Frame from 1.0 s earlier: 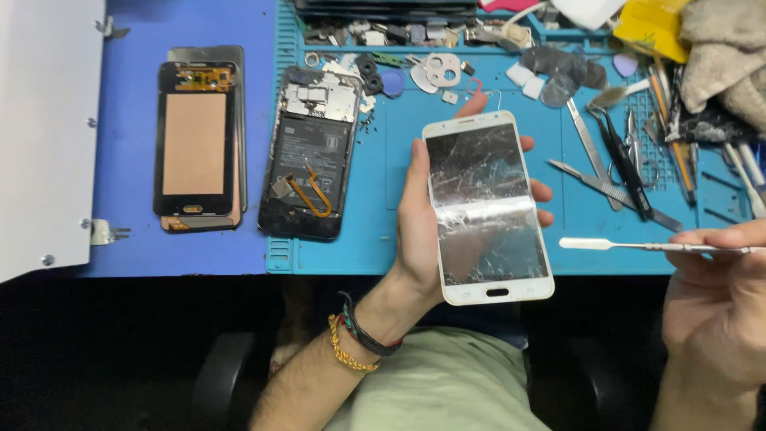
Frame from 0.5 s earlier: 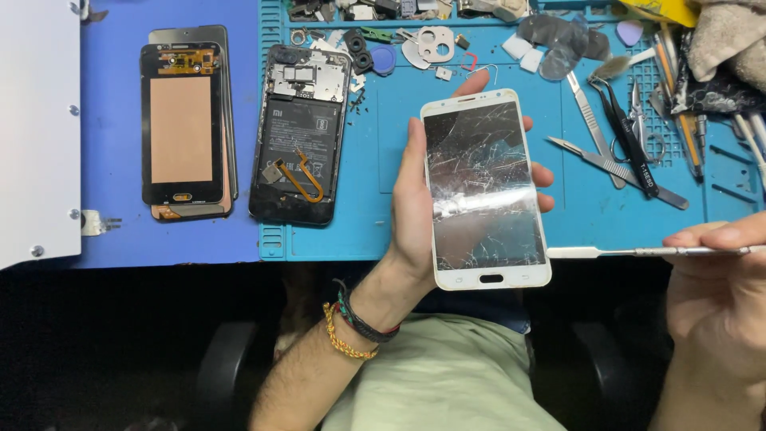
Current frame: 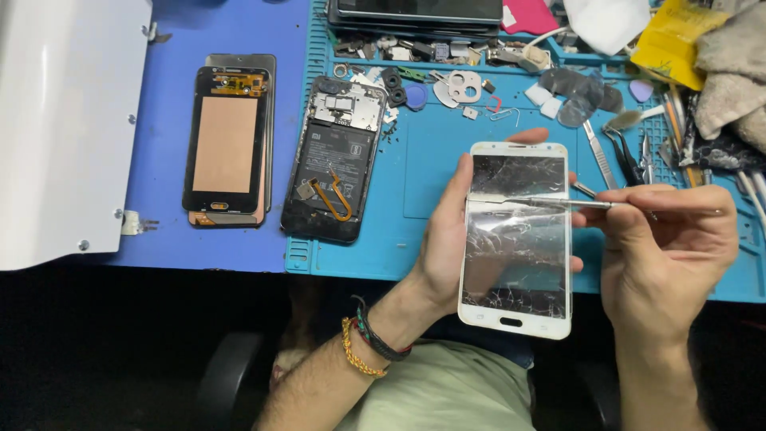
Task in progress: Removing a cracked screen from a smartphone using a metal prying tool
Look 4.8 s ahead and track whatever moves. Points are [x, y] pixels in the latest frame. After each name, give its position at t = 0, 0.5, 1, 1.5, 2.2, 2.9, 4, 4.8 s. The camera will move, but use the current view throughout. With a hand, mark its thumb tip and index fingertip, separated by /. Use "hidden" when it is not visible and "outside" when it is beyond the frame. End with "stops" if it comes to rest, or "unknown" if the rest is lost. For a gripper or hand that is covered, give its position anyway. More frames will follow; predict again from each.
white smartphone: [517, 238] [516, 241] [516, 241] [514, 240] [521, 243] [527, 253] [524, 254] [520, 232]
metal prying tool: [595, 205] [590, 190] [592, 188] [592, 190] [601, 180] [606, 176] [620, 168] [654, 253]
cracked clear screen protector: [517, 238] [516, 241] [516, 241] [514, 240] [521, 243] [527, 253] [524, 251] [558, 212]
left hand: [471, 150]/[545, 135] [473, 153]/[546, 134] [456, 149]/[555, 143] [467, 151]/[545, 140] [484, 157]/[561, 145] [485, 163]/[559, 148] [481, 166]/[559, 135] [454, 172]/[548, 157]
right hand: [617, 205]/[653, 206] [620, 187]/[643, 186] [623, 185]/[643, 182] [625, 186]/[646, 188] [633, 178]/[657, 184] [635, 177]/[662, 185] [652, 179]/[685, 192] [599, 251]/[601, 256]

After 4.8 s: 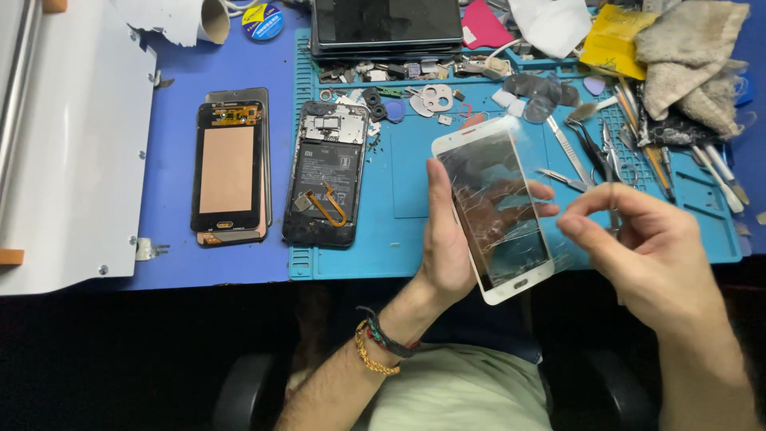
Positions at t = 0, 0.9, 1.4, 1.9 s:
white smartphone: [493, 211] [458, 197] [454, 198] [450, 199]
metal prying tool: [613, 215] outside outside hidden
cracked clear screen protector: [527, 192] outside outside hidden
left hand: [428, 163]/[509, 142] [421, 158]/[483, 114] unknown
right hand: [566, 221]/[569, 226] outside outside [737, 398]/[713, 413]

